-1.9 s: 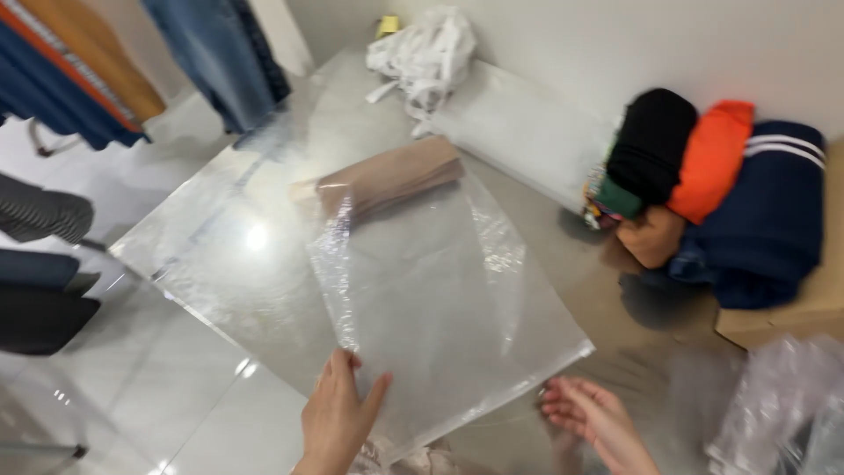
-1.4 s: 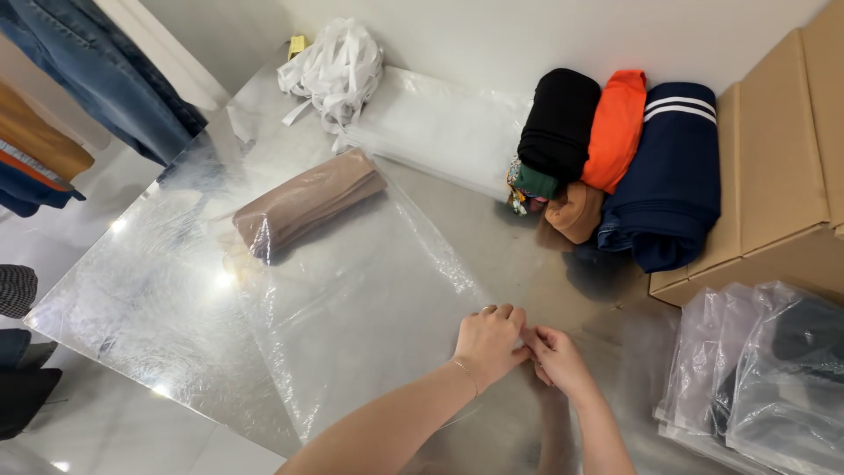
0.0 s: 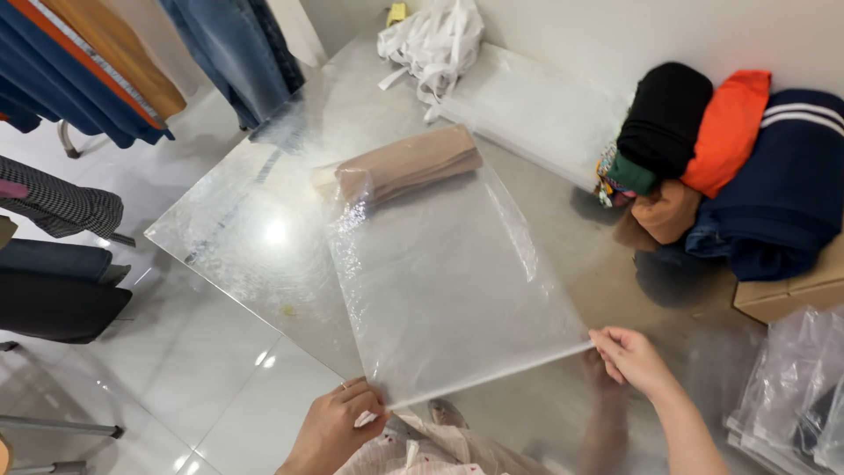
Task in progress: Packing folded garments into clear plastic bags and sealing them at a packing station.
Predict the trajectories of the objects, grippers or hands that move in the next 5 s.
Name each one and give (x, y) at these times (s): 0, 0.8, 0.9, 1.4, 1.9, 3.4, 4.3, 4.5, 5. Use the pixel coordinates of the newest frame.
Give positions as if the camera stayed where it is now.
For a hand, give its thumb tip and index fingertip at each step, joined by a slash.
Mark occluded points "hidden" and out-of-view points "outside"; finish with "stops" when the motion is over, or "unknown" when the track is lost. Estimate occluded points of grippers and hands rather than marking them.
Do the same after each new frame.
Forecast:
folded tan garment: (407, 164) (407, 164) (407, 164) (436, 222) (444, 286) (446, 277) (465, 259) (477, 272) (471, 275)
clear plastic bag: (448, 270) (448, 277) (444, 277) (444, 283) (441, 316) (443, 315) (468, 229) (480, 235) (461, 317)
left hand: (380, 411)/(370, 420) (363, 326)/(350, 273) (371, 332)/(367, 282) (326, 358)/(307, 347) (331, 345)/(333, 364) (348, 245)/(334, 246) (336, 183)/(330, 177) (350, 173)/(344, 166) (362, 382)/(361, 367)
right hand: (593, 334)/(606, 357) (522, 258)/(504, 231) (523, 265)/(496, 243) (562, 302)/(544, 305) (546, 336)/(567, 333) (519, 239)/(522, 250) (607, 176)/(608, 175) (622, 169)/(626, 168) (556, 378)/(555, 385)

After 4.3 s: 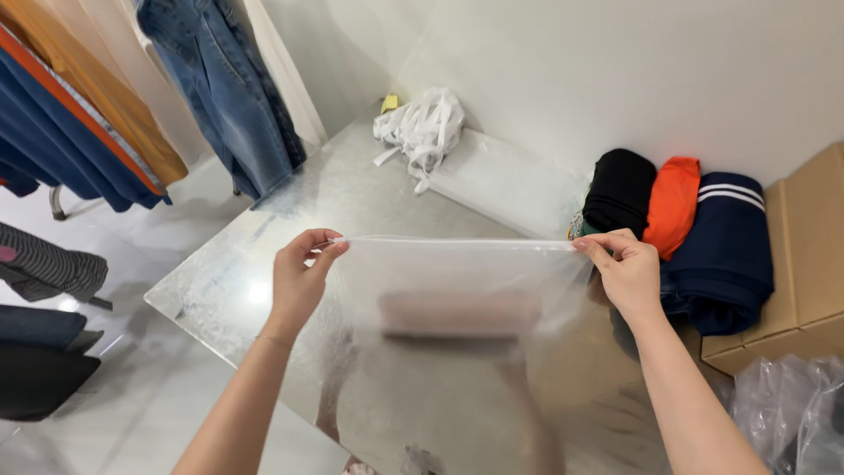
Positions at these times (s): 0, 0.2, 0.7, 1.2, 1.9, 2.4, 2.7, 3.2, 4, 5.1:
folded tan garment: (459, 313) (471, 325) (464, 329) (462, 327) (461, 329) (461, 328) (470, 311) (576, 393) outside outside
clear plastic bag: (462, 285) (472, 291) (456, 371) (460, 370) (456, 374) (456, 372) (471, 303) (590, 374) outside outside
left hand: (346, 244)/(340, 239) (359, 236)/(353, 230) (360, 439)/(359, 424) (468, 382)/(461, 333) (370, 306)/(350, 303) (372, 299)/(371, 300) (359, 261)/(362, 267) (470, 275)/(467, 286) outside outside
right hand: (578, 240)/(579, 239) (590, 234)/(593, 233) (549, 432)/(549, 439) (473, 359)/(486, 324) (551, 305)/(551, 309) (538, 303)/(540, 305) (605, 290)/(605, 287) (824, 461)/(815, 454) outside outside

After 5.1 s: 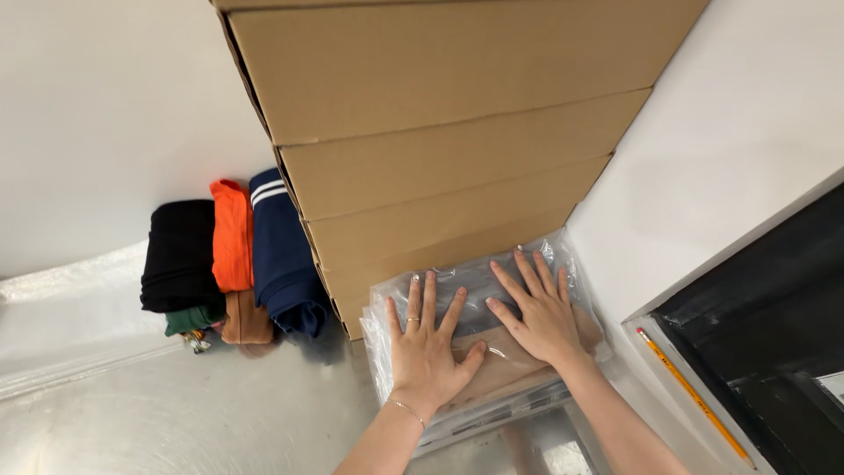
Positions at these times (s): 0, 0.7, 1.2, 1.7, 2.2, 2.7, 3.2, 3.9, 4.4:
clear plastic bag: hidden hidden hidden hidden (113, 310) (105, 316) outside outside outside
left hand: (485, 343)/(464, 289) (469, 327)/(448, 284) (197, 453)/(156, 433) outside outside outside outside outside outside
right hand: (491, 303)/(493, 263) (509, 271)/(512, 256) (417, 357)/(407, 346) (167, 392)/(168, 381) (182, 339)/(186, 340) (146, 338)/(144, 335) outside outside outside

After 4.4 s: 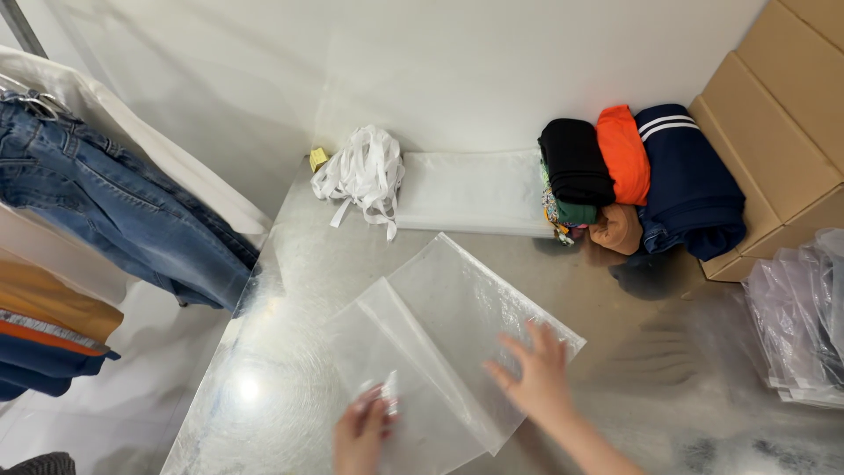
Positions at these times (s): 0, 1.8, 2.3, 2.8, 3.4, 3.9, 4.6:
clear plastic bag: (448, 354) (367, 349) (367, 349) (366, 356) (365, 368) (368, 382) (368, 382)
folded black garment: (576, 161) (568, 152) (573, 146) (606, 265) (574, 364) (567, 371) (611, 384)
right hand: (488, 366)/(498, 339) (555, 203)/(569, 161) (591, 162)/(604, 141) (641, 309)/(648, 278) (569, 349)/(594, 336) (570, 362)/(571, 358) (647, 365)/(595, 356)

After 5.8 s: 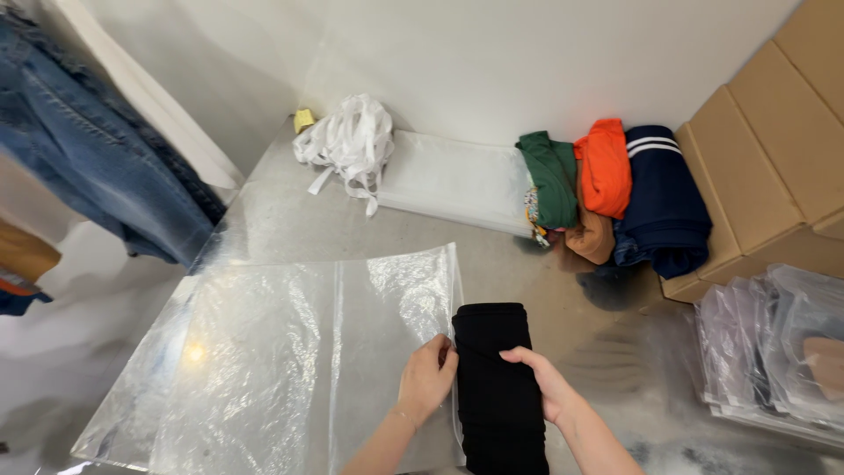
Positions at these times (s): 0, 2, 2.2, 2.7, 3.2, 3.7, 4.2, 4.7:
clear plastic bag: (323, 369) (376, 318) (369, 322) (352, 325) (352, 344) (356, 341) (374, 380) (366, 373)
folded black garment: (498, 388) (282, 253) (282, 253) (282, 253) (283, 257) (288, 260) (354, 362) (353, 354)
left hand: (451, 352)/(450, 359) (393, 465)/(392, 465) outside outside outside (258, 438)/(297, 389) (265, 442)/(280, 473) (273, 417)/(239, 421)
right hand: (505, 356)/(500, 370) (367, 314)/(356, 313) (429, 431)/(426, 439) (454, 371)/(447, 377) (451, 308)/(449, 273) (427, 316)/(403, 307) (462, 357)/(480, 388) (457, 337)/(472, 326)

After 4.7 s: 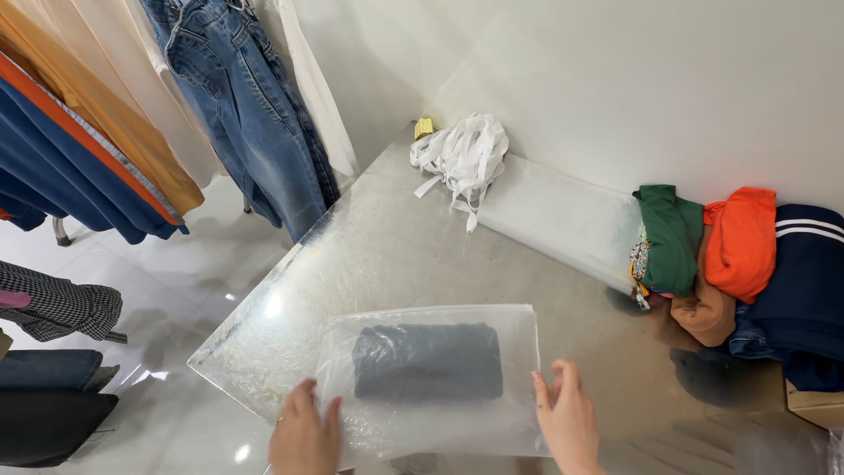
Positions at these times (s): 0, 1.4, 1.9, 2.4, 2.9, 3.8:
clear plastic bag: (433, 383) (434, 383) (446, 258) (450, 378) (455, 376) (439, 374)
folded black garment: (427, 362) (426, 353) (439, 264) (449, 348) (447, 340) (429, 343)
left hand: (343, 395)/(316, 388) (344, 319)/(333, 335) (346, 257)/(339, 253) (374, 451)/(366, 429) (462, 391)/(445, 344) (366, 360)/(335, 373)
right hand: (532, 378)/(551, 372) (505, 303)/(507, 313) (574, 235)/(578, 234) (546, 435)/(552, 435) (452, 374)/(458, 335) (513, 367)/(539, 387)

